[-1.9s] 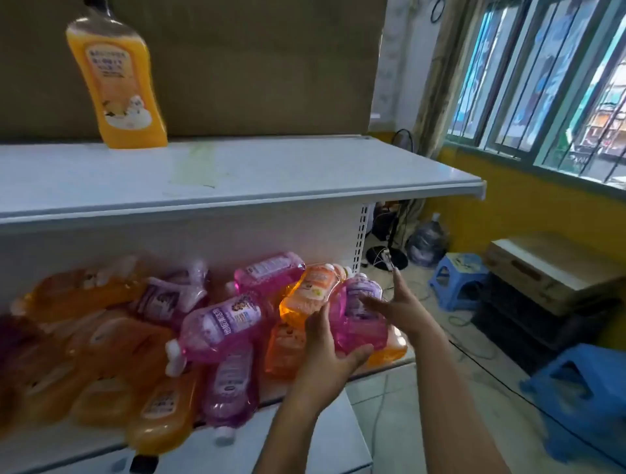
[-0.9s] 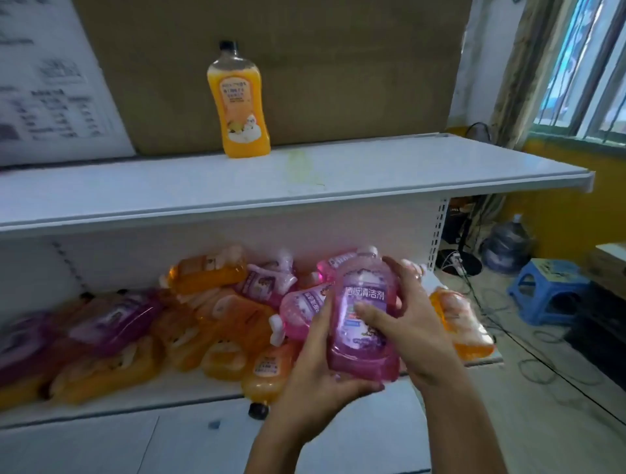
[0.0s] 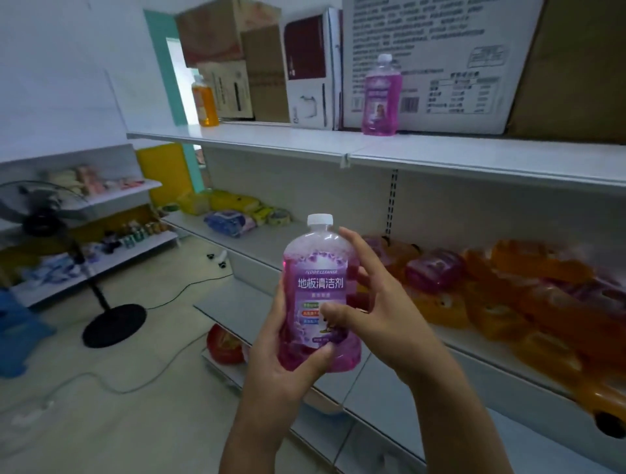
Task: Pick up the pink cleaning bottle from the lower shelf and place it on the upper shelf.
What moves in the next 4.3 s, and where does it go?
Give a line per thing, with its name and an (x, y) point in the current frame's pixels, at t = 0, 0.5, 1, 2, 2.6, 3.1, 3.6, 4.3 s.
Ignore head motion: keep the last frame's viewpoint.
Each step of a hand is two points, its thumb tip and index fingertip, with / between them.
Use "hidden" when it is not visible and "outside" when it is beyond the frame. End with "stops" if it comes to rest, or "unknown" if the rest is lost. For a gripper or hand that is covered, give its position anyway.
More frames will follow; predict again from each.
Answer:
pink cleaner bottle with white cap: (320, 296) (348, 136) (401, 112) (419, 98) stops
pink cleaner bottle with white cap: (376, 252) (376, 252) (376, 252) (376, 252) (376, 252) (370, 253) (374, 250) (352, 238)
left hand: (336, 346)/(299, 277) (333, 164)/(314, 111) (382, 140)/(385, 98) (364, 122)/(367, 110) (341, 232)/(338, 202) (375, 262)/(375, 250) (370, 274)/(362, 241) (333, 253)/(336, 214)
right hand: (321, 307)/(337, 231) (333, 135)/(371, 53) (385, 119)/(402, 51) (404, 106)/(429, 72) (363, 240)/(369, 223) (368, 239)/(374, 236) (367, 238)/(381, 216) (336, 239)/(374, 189)

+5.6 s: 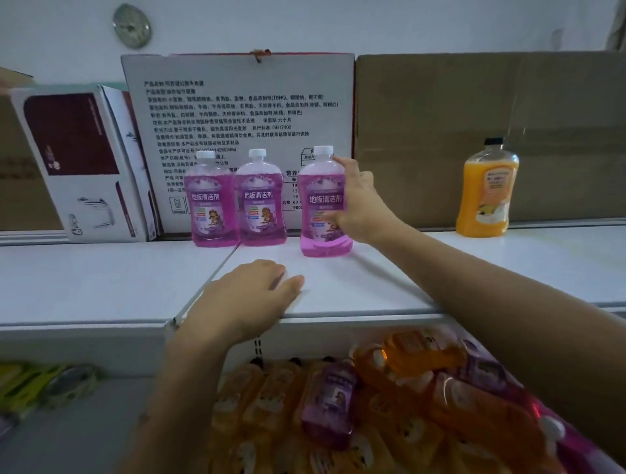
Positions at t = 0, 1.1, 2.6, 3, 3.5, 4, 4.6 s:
pink cleaner bottle with white cap: (325, 205) (311, 198) stops
left hand: (301, 272)/(281, 297) (323, 306)/(315, 265) outside/(297, 466) outside/(300, 467) outside outside/(238, 473) outside
right hand: (326, 217)/(332, 157) (357, 246)/(352, 202) outside/(350, 468) outside outside outside/(283, 438) outside/(280, 443)

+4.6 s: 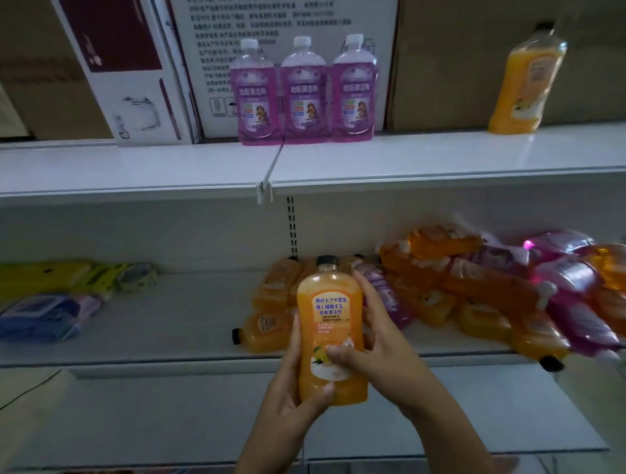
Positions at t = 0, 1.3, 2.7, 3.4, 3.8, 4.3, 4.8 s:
orange cleaner bottle with black cap: (332, 332) (528, 325) (604, 83) (586, 83) stops
left hand: (339, 380)/(301, 313) (565, 413)/(491, 287) (623, 146)/(578, 159) (607, 146)/(581, 147) (596, 145)/(579, 149) outside outside/(618, 307)
right hand: (325, 349)/(353, 272) (524, 339)/(603, 241) (594, 104)/outside (574, 97)/outside outside outside outside

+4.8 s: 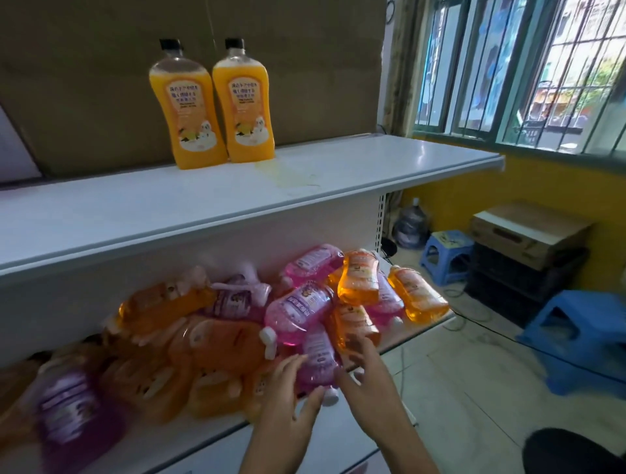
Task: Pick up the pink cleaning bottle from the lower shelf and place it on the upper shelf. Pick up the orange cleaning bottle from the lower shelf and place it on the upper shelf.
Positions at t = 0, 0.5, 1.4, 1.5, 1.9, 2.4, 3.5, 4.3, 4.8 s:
pink cleaner bottle with white cap: (297, 311) (293, 316) (173, 362) (139, 381) outside outside outside stops
left hand: (320, 385)/(309, 349) (303, 349)/(296, 345) (197, 390)/(135, 366) (151, 419)/(86, 392) outside outside outside outside outside
right hand: (331, 362)/(338, 331) (321, 320)/(288, 280) (191, 365)/(172, 343) (163, 383)/(129, 357) outside outside outside outside (48, 463)/(45, 437)

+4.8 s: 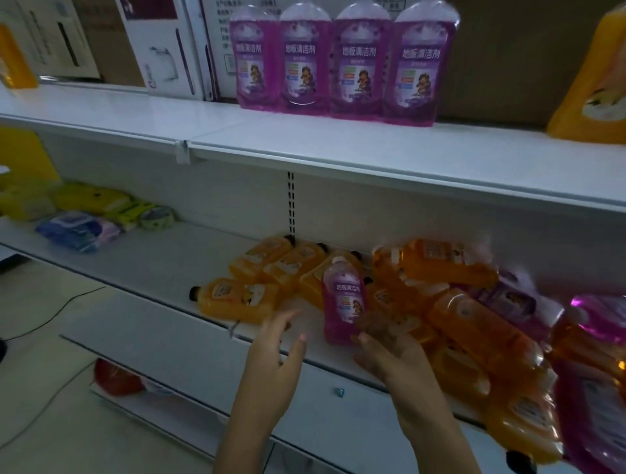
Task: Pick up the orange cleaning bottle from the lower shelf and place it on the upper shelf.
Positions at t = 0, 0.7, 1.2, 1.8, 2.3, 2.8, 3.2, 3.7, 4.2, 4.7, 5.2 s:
orange cleaner bottle with black cap: (237, 299) (233, 299) (235, 311) (279, 331) (455, 382) outside outside outside outside outside outside
left hand: (305, 331)/(308, 310) (216, 289)/(208, 283) (222, 301)/(220, 279) (285, 367)/(262, 307) (455, 441)/(427, 339) outside outside outside outside outside outside
right hand: (357, 333)/(360, 314) (232, 305)/(241, 280) (213, 317)/(244, 281) (267, 332)/(312, 283) (440, 379)/(518, 323) outside unknown

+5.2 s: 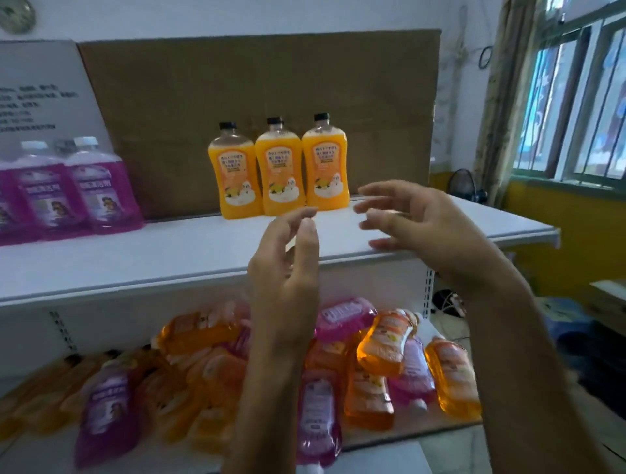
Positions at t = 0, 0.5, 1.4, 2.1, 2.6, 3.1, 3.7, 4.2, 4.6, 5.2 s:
orange cleaner bottle with white cap: (220, 373) (220, 373) (220, 373) (231, 402) (176, 383) outside outside outside outside outside
left hand: (308, 220)/(319, 206) (234, 389)/(242, 377) (195, 453)/(202, 414) unknown
right hand: (366, 212)/(358, 197) (311, 418)/(306, 387) (258, 417)/(250, 357) (217, 437)/(238, 375) (152, 408)/(173, 328) outside outside outside outside outside

